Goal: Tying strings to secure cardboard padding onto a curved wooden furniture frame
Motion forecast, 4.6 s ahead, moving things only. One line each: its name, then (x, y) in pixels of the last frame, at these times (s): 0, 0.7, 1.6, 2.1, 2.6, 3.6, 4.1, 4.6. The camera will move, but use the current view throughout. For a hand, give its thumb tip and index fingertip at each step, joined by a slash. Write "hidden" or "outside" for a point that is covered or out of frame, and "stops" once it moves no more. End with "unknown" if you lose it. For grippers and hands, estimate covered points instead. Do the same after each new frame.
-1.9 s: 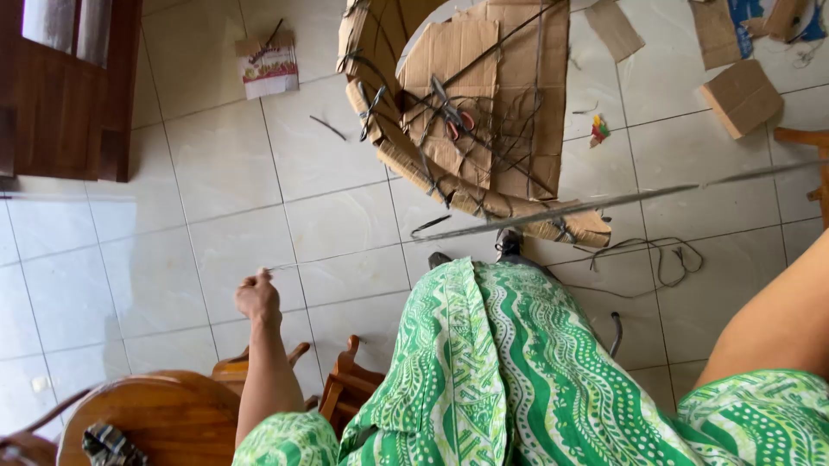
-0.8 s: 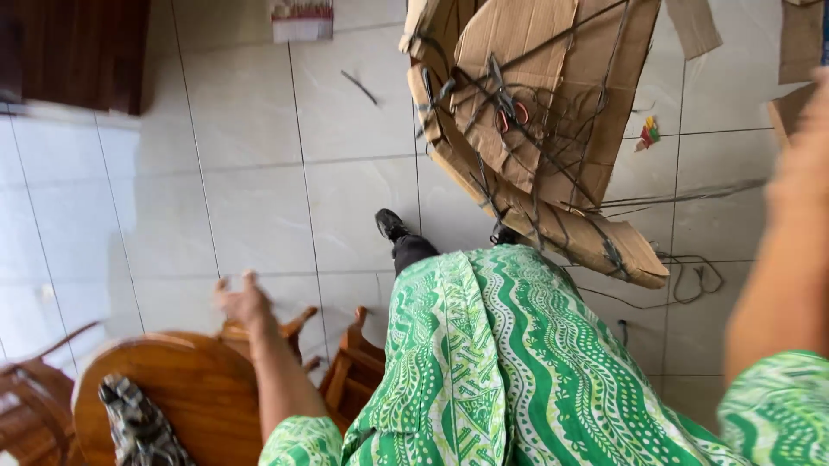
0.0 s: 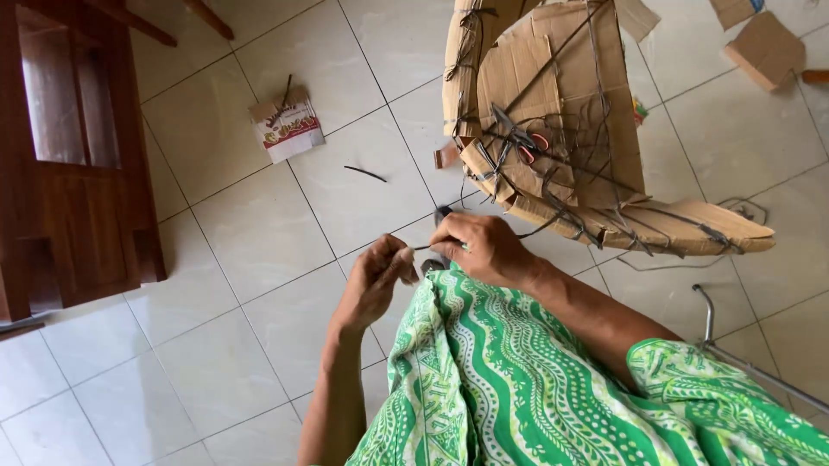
black plastic string: (422, 247) (454, 1) (515, 90) (520, 16) outside outside outside outside
left hand: (407, 250)/(411, 259) outside/(410, 19) (459, 48)/(458, 62) outside outside outside outside outside
right hand: (435, 244)/(432, 241) (498, 3)/(494, 13) (489, 56)/(485, 57) (532, 42)/(524, 52) outside outside outside outside

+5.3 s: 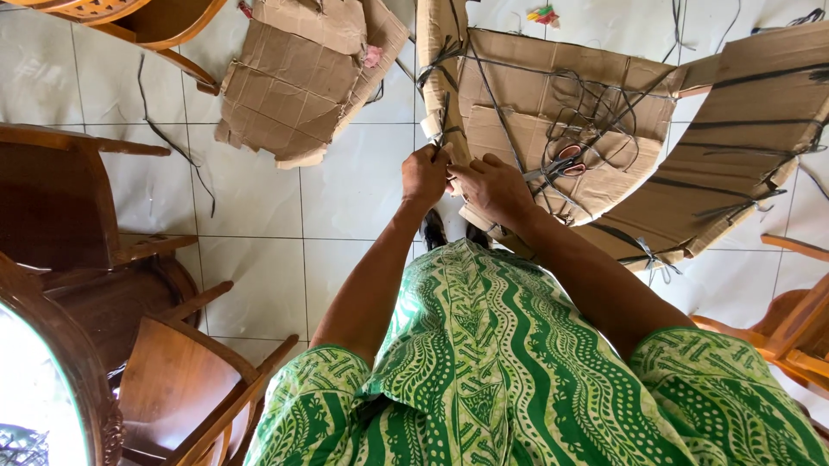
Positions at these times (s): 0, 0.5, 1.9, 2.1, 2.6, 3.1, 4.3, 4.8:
left hand: (445, 152)/(450, 165) (431, 139)/(444, 157) (432, 139)/(442, 160) (435, 142)/(443, 161) (418, 145)/(420, 150) (452, 190)/(449, 194) (449, 182)/(453, 173) (463, 187)/(469, 202)
right hand: (466, 181)/(452, 171) (462, 173)/(460, 163) (456, 178)/(452, 149) (455, 181)/(446, 167) (458, 178)/(457, 175) (458, 179)/(459, 177) (460, 171)/(460, 169) (458, 176)/(456, 175)

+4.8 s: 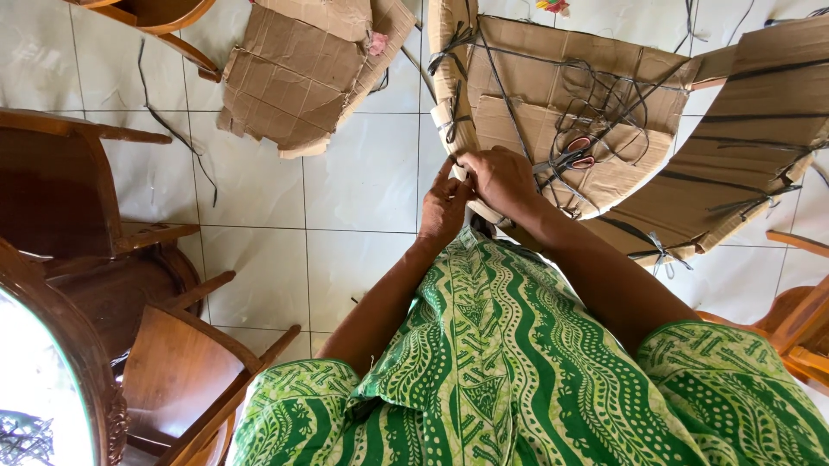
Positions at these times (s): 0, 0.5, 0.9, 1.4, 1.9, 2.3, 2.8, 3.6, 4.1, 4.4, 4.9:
black plastic string: (460, 166) (460, 179) (461, 178) (467, 168) (470, 166) (478, 165) (481, 162) (485, 149) (483, 160) (487, 161) (470, 156)
left hand: (475, 179)/(480, 195) (456, 189)/(457, 179) (478, 191)/(456, 167) (433, 190)/(434, 191) (448, 172)/(456, 163) (450, 160)/(449, 176) (455, 175)/(451, 185) (479, 166)/(477, 162) (470, 161)/(473, 160) (475, 160)/(471, 162) (470, 149)/(465, 146)
right hand: (468, 169)/(466, 167) (466, 173)/(468, 176) (467, 171)/(469, 168) (503, 152)/(503, 152) (498, 132)/(497, 155) (525, 137)/(524, 141) (534, 126)/(530, 145) (516, 121)/(498, 89) (493, 155)/(491, 162) (507, 152)/(514, 161) (476, 161)/(481, 164)

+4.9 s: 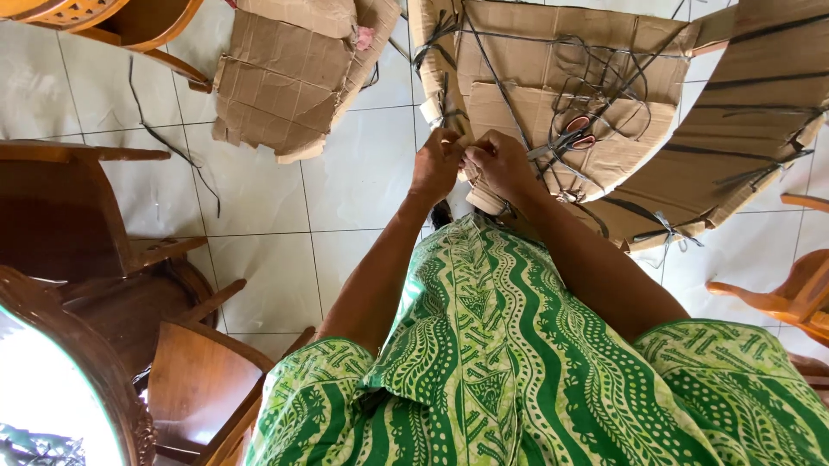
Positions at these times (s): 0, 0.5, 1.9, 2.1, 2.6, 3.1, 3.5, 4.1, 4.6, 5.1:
black plastic string: (602, 88) (602, 88) (602, 88) (602, 88) (602, 88) (602, 88) (602, 88) (602, 88) (598, 81) (639, 45)
left hand: (463, 143)/(458, 140) (463, 161)/(455, 134) (460, 163)/(459, 164) (454, 169)/(458, 166) (413, 226)/(405, 228) (399, 261)/(394, 259) (477, 142)/(429, 128) (460, 148)/(442, 146) (469, 142)/(454, 141) (460, 150)/(453, 145)
right hand: (470, 155)/(476, 157) (467, 159)/(464, 153) (477, 146)/(467, 150) (474, 158)/(476, 152) (561, 145)/(568, 140) (517, 217)/(521, 193) (513, 217)/(521, 193) (620, 111)/(613, 123) (635, 105)/(626, 106) (672, 32)/(656, 35)

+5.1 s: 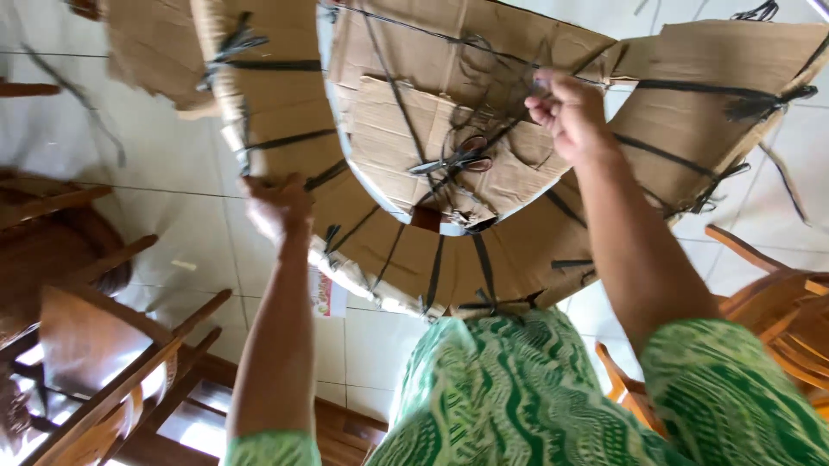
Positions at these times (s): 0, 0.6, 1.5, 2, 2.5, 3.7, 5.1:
black plastic string: (518, 84) outside (464, 347) (346, 334) (309, 364) (392, 396) (425, 374)
left hand: (291, 183)/(274, 181) (317, 182)/(264, 167) (179, 295)/(198, 321) (154, 364)/(161, 382) (235, 379)/(252, 382) (386, 456)/(395, 454) (180, 414)/(173, 416)
right hand: (551, 79)/(539, 76) outside outside (483, 385)/(491, 338) (323, 409)/(321, 402) (393, 462)/(395, 452) (759, 402)/(703, 405)

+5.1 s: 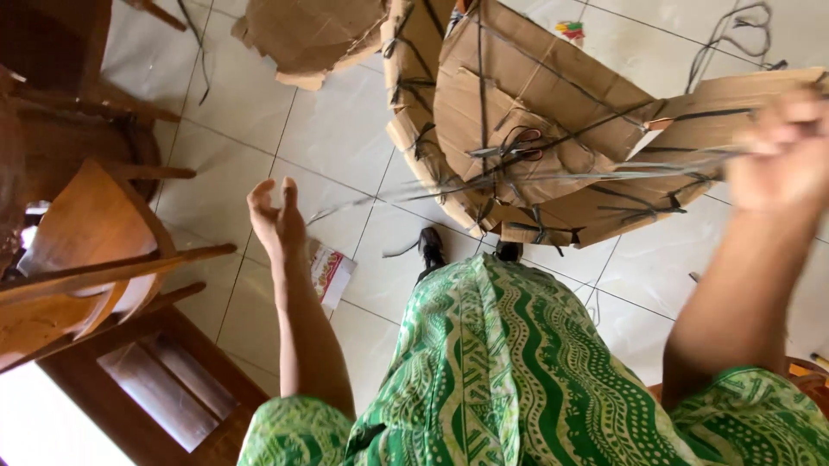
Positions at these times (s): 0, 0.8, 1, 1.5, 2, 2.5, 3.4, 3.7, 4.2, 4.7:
black plastic string: (531, 179) (573, 161) (539, 186) (509, 193) (523, 184) (495, 193) (505, 184) (515, 176) (508, 181) (504, 184)
left hand: (295, 177)/(282, 184) (470, 195)/(473, 194) (493, 201)/(490, 205) (484, 195)/(486, 194) (502, 191)/(496, 189) (511, 199)/(507, 190) (490, 167)/(496, 178) (510, 187)/(508, 193) (505, 196)/(507, 195) (506, 203)/(504, 204)
right hand: outside/(792, 110) (721, 106)/(694, 140) (632, 154)/(685, 82) (530, 186)/(540, 185) (565, 182)/(540, 195) (510, 205)/(492, 149) (527, 195)/(526, 188) (544, 175)/(535, 163) (516, 191)/(515, 185) (511, 195)/(508, 187)

